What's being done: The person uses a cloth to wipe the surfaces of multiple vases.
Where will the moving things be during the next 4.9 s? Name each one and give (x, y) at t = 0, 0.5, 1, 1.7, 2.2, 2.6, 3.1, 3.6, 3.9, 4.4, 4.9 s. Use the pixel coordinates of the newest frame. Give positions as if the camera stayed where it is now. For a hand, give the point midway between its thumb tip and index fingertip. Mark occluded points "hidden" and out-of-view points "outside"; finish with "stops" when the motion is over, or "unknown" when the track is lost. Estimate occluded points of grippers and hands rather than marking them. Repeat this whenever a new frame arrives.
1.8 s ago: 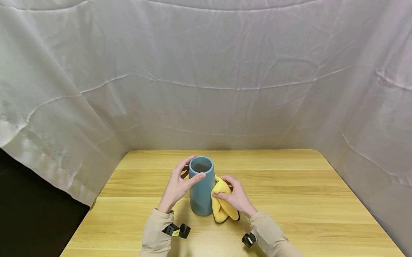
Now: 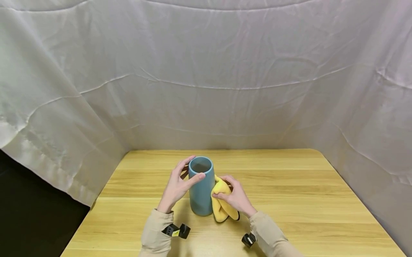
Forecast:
yellow cloth: (223, 201) (221, 190) (220, 187) (222, 200) (221, 190) (219, 185) (222, 198) (222, 200) (221, 193) (220, 185) (222, 200)
right hand: (215, 187) (214, 176) (213, 174) (215, 186) (214, 176) (213, 169) (215, 184) (215, 185) (214, 178) (213, 171) (215, 185)

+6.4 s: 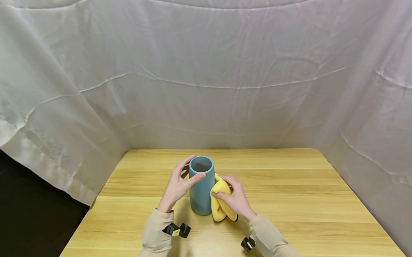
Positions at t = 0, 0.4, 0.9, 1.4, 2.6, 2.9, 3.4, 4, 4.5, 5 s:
yellow cloth: (221, 199) (222, 199) (220, 185) (220, 187) (220, 187) (220, 184) (221, 196) (222, 195) (220, 183) (220, 187)
right hand: (215, 184) (215, 185) (213, 171) (213, 173) (214, 172) (214, 170) (217, 181) (217, 179) (216, 168) (215, 173)

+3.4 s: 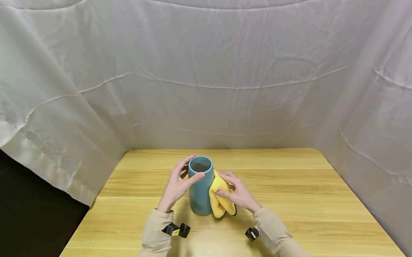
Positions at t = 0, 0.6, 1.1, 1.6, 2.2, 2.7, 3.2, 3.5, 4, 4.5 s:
yellow cloth: (221, 196) (221, 195) (219, 183) (220, 187) (221, 197) (219, 186) (219, 184) (220, 189) (221, 197) (219, 187)
right hand: (216, 181) (216, 179) (215, 168) (214, 173) (215, 182) (214, 170) (213, 167) (214, 173) (215, 182) (213, 169)

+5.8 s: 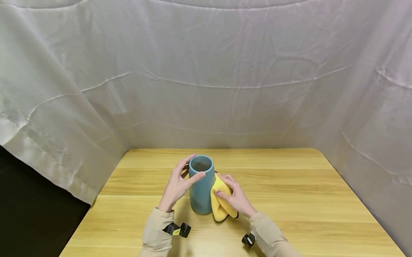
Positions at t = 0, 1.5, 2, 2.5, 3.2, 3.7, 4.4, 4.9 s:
yellow cloth: (221, 198) (222, 198) (221, 198) (222, 198) (223, 198) (222, 184) (222, 190) (223, 197)
right hand: (216, 182) (216, 183) (216, 183) (217, 182) (218, 182) (216, 168) (216, 175) (216, 182)

